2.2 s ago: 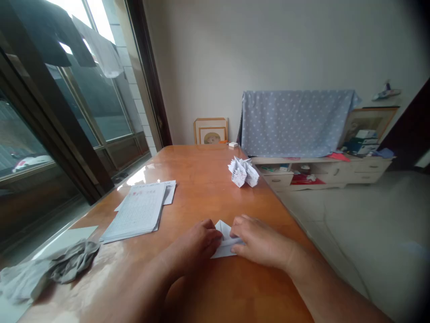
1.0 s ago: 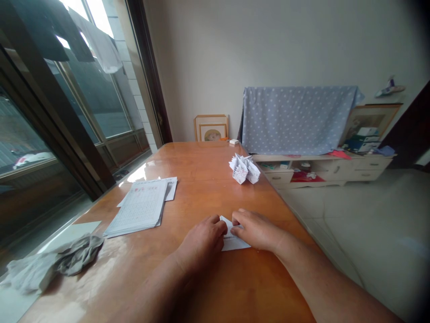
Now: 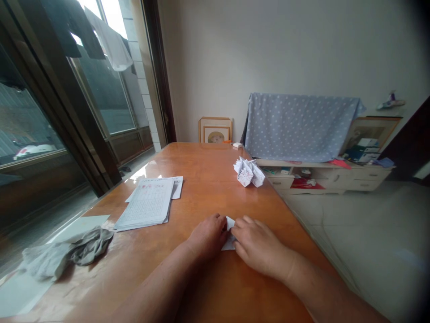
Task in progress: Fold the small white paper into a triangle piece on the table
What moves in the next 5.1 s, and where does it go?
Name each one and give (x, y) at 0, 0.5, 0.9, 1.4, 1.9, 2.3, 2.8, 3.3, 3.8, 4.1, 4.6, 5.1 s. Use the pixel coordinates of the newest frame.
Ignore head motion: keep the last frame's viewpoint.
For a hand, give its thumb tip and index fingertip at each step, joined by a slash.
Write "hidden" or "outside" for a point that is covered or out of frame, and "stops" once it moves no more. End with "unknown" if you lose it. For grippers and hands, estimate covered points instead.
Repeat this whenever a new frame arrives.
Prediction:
small white folded paper: (229, 235) (231, 235) (234, 237) (227, 236) (223, 237) (224, 236) (222, 238) (220, 239) (220, 238) (220, 238) (228, 237) (227, 238)
left hand: (227, 232)/(224, 233) (225, 233)/(224, 232) (225, 233)/(224, 232) (217, 232)/(223, 233) (207, 235)/(220, 231) (207, 237)/(219, 231) (207, 237)/(220, 232) (208, 239)/(213, 232) (205, 239)/(213, 233) (207, 239)/(212, 232) (210, 233)/(212, 230) (215, 235)/(216, 228)
right hand: (238, 240)/(237, 241) (231, 259)/(234, 245) (250, 251)/(254, 241) (230, 261)/(235, 247) (216, 267)/(226, 243) (212, 279)/(217, 243) (211, 296)/(212, 248) (210, 299)/(209, 250) (210, 300)/(205, 249) (213, 293)/(211, 249) (249, 234)/(251, 234) (246, 232)/(249, 237)

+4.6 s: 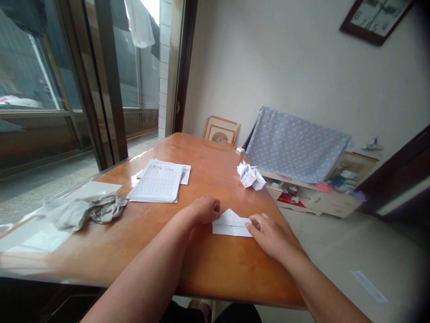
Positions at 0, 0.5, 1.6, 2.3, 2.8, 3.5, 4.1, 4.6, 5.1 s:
small white folded paper: (230, 224) (230, 225) (242, 204) (234, 215) (236, 222) (238, 221) (242, 221) stops
left hand: (216, 217)/(217, 216) (221, 220)/(221, 215) (236, 210)/(234, 207) (224, 193)/(225, 190) (230, 233)/(230, 226) (225, 220)/(231, 215) (234, 228)/(241, 234) (239, 231)/(243, 233) (236, 231)/(242, 236)
right hand: (250, 224)/(251, 225) (247, 222)/(249, 227) (248, 203)/(243, 198) (248, 221)/(242, 220) (244, 235)/(241, 234) (251, 225)/(254, 227) (251, 225)/(254, 226) (251, 224)/(253, 223) (254, 223)/(254, 223)

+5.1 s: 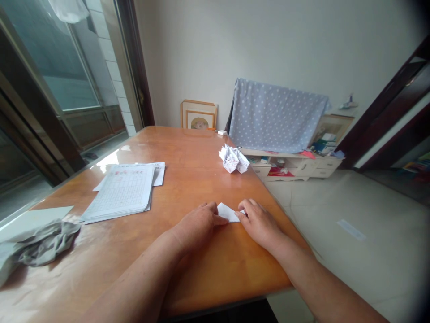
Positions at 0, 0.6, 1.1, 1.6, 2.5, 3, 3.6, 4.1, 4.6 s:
small white folded paper: (228, 214) (226, 213) (224, 215) (224, 215) (220, 216) (218, 219) (217, 217) (221, 216) (223, 216)
left hand: (219, 229)/(227, 231) (219, 228)/(228, 230) (215, 226)/(229, 229) (210, 225)/(223, 228) (198, 223)/(215, 223) (198, 226)/(212, 224) (201, 228)/(212, 224) (198, 223)/(212, 221) (206, 221)/(211, 221)
right hand: (240, 212)/(241, 212) (242, 237)/(238, 219) (230, 241)/(225, 223) (222, 245)/(222, 225) (213, 253)/(217, 227) (204, 268)/(207, 229) (203, 279)/(204, 233) (210, 252)/(220, 231) (264, 239)/(265, 224)

